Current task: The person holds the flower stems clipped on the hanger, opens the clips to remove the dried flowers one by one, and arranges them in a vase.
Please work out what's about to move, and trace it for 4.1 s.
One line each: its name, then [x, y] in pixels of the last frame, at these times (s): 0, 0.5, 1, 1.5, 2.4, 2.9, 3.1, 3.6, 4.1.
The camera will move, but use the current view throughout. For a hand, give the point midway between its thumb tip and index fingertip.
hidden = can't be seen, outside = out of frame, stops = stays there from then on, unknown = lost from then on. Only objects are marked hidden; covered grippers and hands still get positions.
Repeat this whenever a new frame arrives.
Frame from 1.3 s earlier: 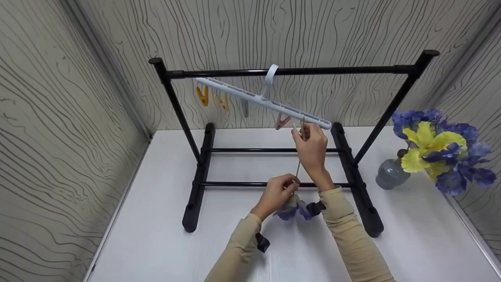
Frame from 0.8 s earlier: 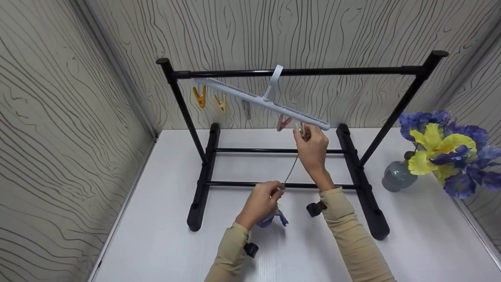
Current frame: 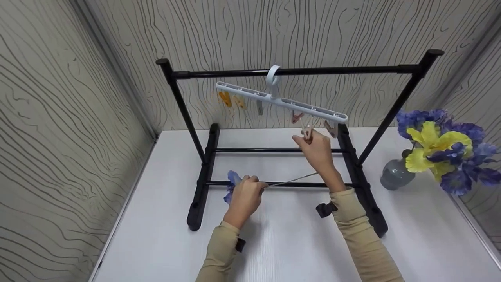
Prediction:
blue iris flower with thin stem: [238, 186] [239, 177] [243, 171] [246, 170] [286, 151] [343, 125] [372, 122] [441, 113] [489, 116]
left hand: [270, 194] [274, 186] [276, 186] [272, 188] [273, 176] [274, 192] [275, 200] [267, 213] [267, 222]
right hand: [302, 146] [287, 182] [287, 194] [288, 194] [300, 188] [342, 163] [363, 156] [413, 142] [457, 141]

